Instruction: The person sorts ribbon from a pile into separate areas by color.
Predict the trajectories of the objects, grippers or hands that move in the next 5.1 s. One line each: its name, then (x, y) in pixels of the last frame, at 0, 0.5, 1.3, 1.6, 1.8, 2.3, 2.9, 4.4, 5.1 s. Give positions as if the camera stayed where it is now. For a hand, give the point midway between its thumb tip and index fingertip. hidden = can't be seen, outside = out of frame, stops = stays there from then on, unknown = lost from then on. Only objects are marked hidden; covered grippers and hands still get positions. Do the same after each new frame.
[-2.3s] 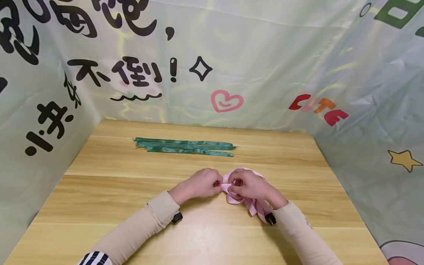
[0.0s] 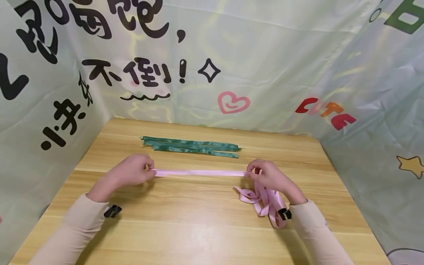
pink satin ribbon: (202, 173) (195, 170) (194, 172) (193, 173) (192, 174) (191, 175) (191, 178) (196, 180) (196, 180)
left hand: (156, 175) (141, 174) (138, 174) (133, 173) (132, 173) (126, 175) (125, 174) (185, 172) (231, 188)
right hand: (250, 175) (247, 173) (244, 176) (245, 176) (244, 178) (242, 179) (241, 184) (259, 179) (253, 196)

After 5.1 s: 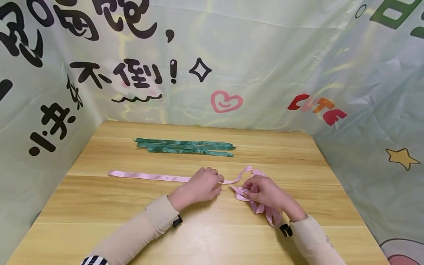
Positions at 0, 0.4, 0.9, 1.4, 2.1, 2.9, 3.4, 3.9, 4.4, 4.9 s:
pink satin ribbon: (258, 206) (258, 207) (258, 208) (257, 208) (243, 187) (224, 182) (218, 178) (211, 178) stops
left hand: (226, 187) (236, 190) (237, 193) (237, 192) (223, 181) (193, 175) (187, 174) (182, 175) (179, 175) (176, 176)

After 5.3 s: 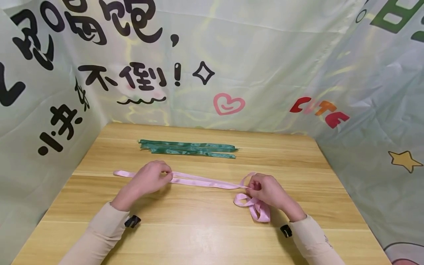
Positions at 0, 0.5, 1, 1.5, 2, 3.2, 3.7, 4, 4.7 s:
pink satin ribbon: (211, 180) (208, 179) (205, 179) (204, 179) (201, 179) (194, 177) (189, 177) (184, 177) (180, 175)
left hand: (175, 176) (167, 177) (161, 177) (156, 176) (148, 177) (131, 178) (118, 179) (110, 181) (102, 182)
right hand: (253, 193) (249, 188) (249, 189) (251, 189) (251, 189) (259, 183) (259, 182) (258, 182) (256, 177)

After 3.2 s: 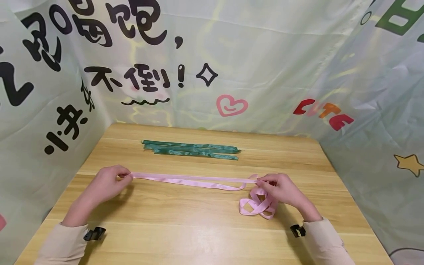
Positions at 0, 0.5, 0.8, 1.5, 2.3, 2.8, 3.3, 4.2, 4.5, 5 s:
pink satin ribbon: (197, 178) (191, 177) (187, 177) (182, 175) (182, 176) (179, 176) (182, 176) (172, 189) (172, 189) (176, 189)
left hand: (134, 178) (121, 178) (113, 180) (106, 181) (102, 180) (97, 180) (94, 181) (90, 182) (88, 184) (95, 189)
right hand: (262, 185) (261, 184) (260, 183) (258, 178) (259, 179) (256, 181) (255, 178) (248, 195) (248, 196) (256, 198)

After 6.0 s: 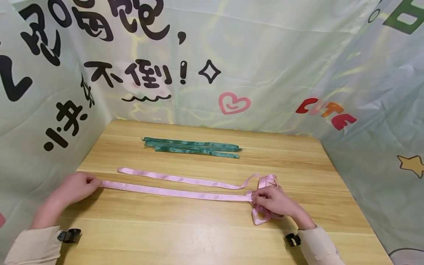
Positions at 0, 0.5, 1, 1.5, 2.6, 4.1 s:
left hand: (96, 187) (101, 186) (100, 186) (109, 172) (187, 163) (249, 182)
right hand: (257, 204) (260, 201) (260, 194) (261, 182) (267, 184) (274, 184)

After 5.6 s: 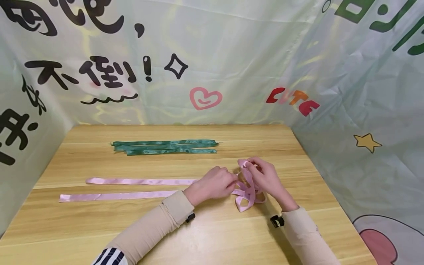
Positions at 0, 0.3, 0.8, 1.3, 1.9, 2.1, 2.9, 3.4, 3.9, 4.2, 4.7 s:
pink satin ribbon: (185, 182) (186, 182) (246, 168) (246, 164) (248, 157) (247, 155) (244, 147) (240, 156) (234, 155) (236, 158) (229, 155)
left hand: (237, 186) (243, 166) (249, 170) (244, 167) (241, 166) (242, 167) (241, 156) (245, 161) (241, 158) (233, 161) (217, 158)
right hand: (249, 165) (251, 165) (254, 168) (259, 166) (270, 154) (267, 155) (258, 155) (243, 164) (245, 167) (253, 164) (264, 159)

